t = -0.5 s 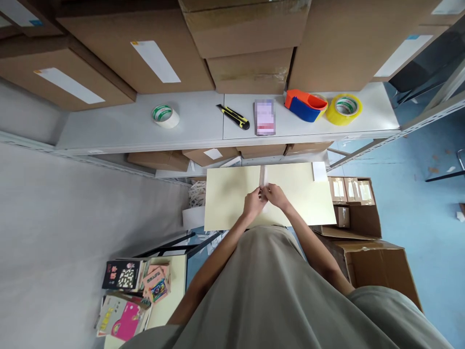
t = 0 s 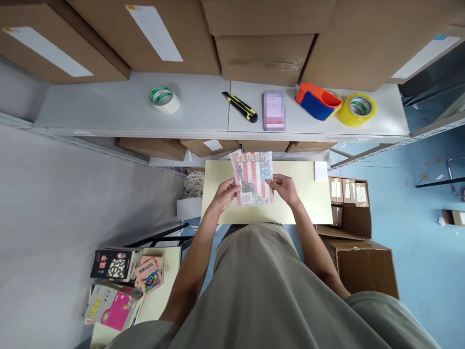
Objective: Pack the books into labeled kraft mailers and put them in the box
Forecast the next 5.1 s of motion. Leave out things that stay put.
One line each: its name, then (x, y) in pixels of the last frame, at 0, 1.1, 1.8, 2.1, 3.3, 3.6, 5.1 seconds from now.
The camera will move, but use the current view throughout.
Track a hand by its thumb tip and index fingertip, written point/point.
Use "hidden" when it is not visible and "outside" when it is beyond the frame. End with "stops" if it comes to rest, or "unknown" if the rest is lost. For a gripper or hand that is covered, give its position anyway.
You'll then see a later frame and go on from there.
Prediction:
plastic-wrapped book with American flag cover: (254, 178) (219, 179) stops
small kraft mailer box with white labels: hidden hidden outside outside outside outside (268, 208)
left hand: (243, 188)/(241, 186) (212, 184)/(214, 184) unknown
right hand: (266, 179)/(266, 180) (231, 182)/(233, 183) unknown

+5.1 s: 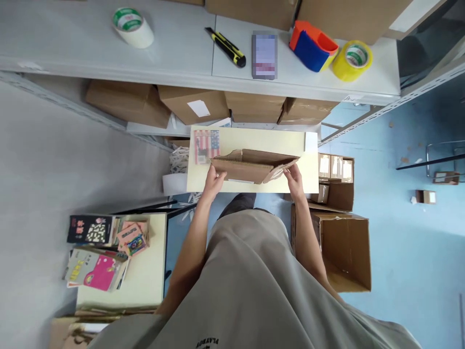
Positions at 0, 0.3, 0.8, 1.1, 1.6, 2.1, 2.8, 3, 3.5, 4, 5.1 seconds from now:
small kraft mailer box with white labels: (254, 167) (255, 155) (250, 150) (251, 152) (253, 149) (255, 149) (255, 149) (255, 150) (251, 153) (266, 158) (260, 154)
left hand: (225, 171)/(223, 158) (234, 161)/(237, 149) (227, 149)/(227, 149) (234, 154)/(230, 153) (231, 160)/(238, 153) (239, 156)/(234, 140) (238, 151)/(237, 149) (238, 149)/(237, 150) (233, 151)/(232, 154) (248, 154)/(245, 158) (241, 149)/(238, 151)
right hand: (284, 168)/(283, 163) (274, 162)/(273, 159) (273, 154)/(273, 152) (269, 150)/(273, 151) (273, 162)/(271, 154) (273, 151)/(279, 137) (274, 150)/(274, 154) (274, 150)/(274, 155) (270, 150)/(275, 153) (284, 158)/(288, 162) (281, 152)/(284, 153)

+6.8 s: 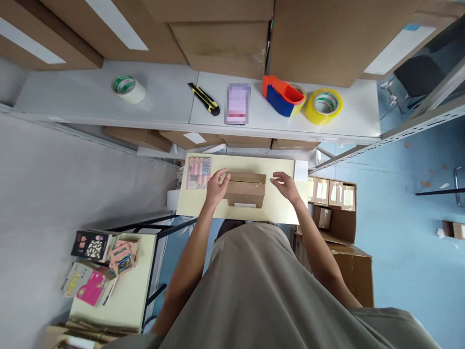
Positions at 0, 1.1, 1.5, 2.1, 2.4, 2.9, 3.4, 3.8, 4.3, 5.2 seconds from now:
small kraft mailer box with white labels: (246, 189) (241, 185) (241, 185) (241, 185) (241, 185) (241, 185) (236, 186) (241, 186) (243, 188) (247, 191)
orange and blue tape dispenser: (283, 96) (254, 148) (238, 172) (214, 187) (209, 199) (225, 193) (230, 166) (229, 162) (227, 164) (219, 173)
left hand: (230, 174)/(229, 170) (240, 166)/(241, 163) (227, 185)/(230, 182) (189, 194)/(197, 181) (186, 188)/(200, 187) (208, 181)/(209, 185) (223, 176)/(222, 184) (230, 178)/(226, 184) unknown
right hand: (268, 177)/(272, 176) (244, 161)/(254, 156) (228, 181)/(240, 175) (215, 201)/(229, 190) (210, 210)/(227, 201) (208, 196)/(238, 199) (220, 169)/(238, 166) (217, 166)/(237, 160) (217, 168)/(234, 164) (205, 178)/(228, 172)

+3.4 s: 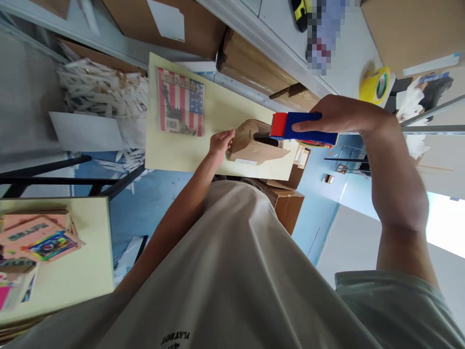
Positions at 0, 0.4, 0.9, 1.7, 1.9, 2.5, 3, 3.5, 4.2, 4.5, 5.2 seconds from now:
small kraft mailer box with white labels: (254, 143) (255, 143) (258, 146) (263, 151) (264, 152) (263, 152) (259, 158) (260, 161) (264, 161) stops
orange and blue tape dispenser: (302, 129) (302, 124) (295, 124) (294, 135) (293, 135) (289, 127) (296, 154) (284, 162) (276, 167) (276, 167) (284, 164)
right hand: (289, 129)/(317, 133) (285, 124)/(317, 125) (279, 125)/(308, 128) (273, 136)/(304, 137) (271, 137)/(300, 136) (263, 131)/(296, 126) (285, 157)/(302, 155) (278, 165)/(290, 165) (277, 168)/(279, 167) (279, 168)/(281, 166) (286, 165)/(288, 161)

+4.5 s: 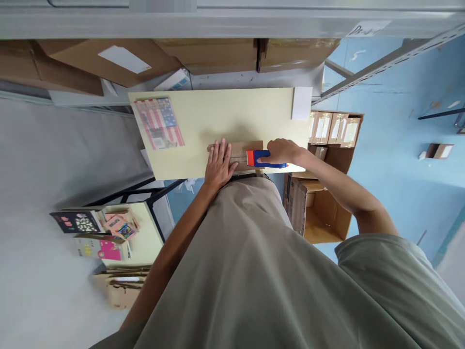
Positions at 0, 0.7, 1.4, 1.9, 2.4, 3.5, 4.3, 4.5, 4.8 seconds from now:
small kraft mailer box with white labels: (239, 157) (243, 156) (242, 157) (243, 156) (233, 172) (237, 159) (229, 137) (227, 137) (220, 118)
orange and blue tape dispenser: (265, 159) (284, 151) (277, 152) (282, 151) outside outside stops
right hand: (259, 162)/(269, 158) (278, 155)/(286, 147) (274, 156)/(280, 153) (270, 157)/(278, 157) outside (259, 152)/(258, 147) (257, 152)/(254, 147) (257, 132)/(259, 129) (254, 130)/(260, 122)

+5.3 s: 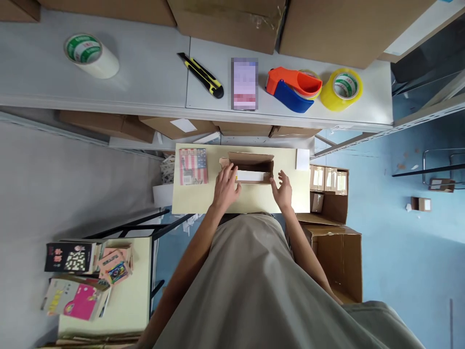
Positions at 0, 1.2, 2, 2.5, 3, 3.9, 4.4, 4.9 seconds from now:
plastic-wrapped book with American flag cover: (193, 166) (193, 166) (195, 169) (198, 168) (197, 174) (250, 160) (250, 170) (250, 170)
left hand: (238, 184)/(236, 168) (235, 191)/(245, 177) unknown
right hand: (270, 178)/(277, 170) (266, 166)/(264, 150) (192, 187)/(194, 179) (185, 167)/(190, 170) (183, 182)/(196, 185) (269, 151)/(265, 139) (264, 162)/(256, 162) (260, 166)/(255, 169)

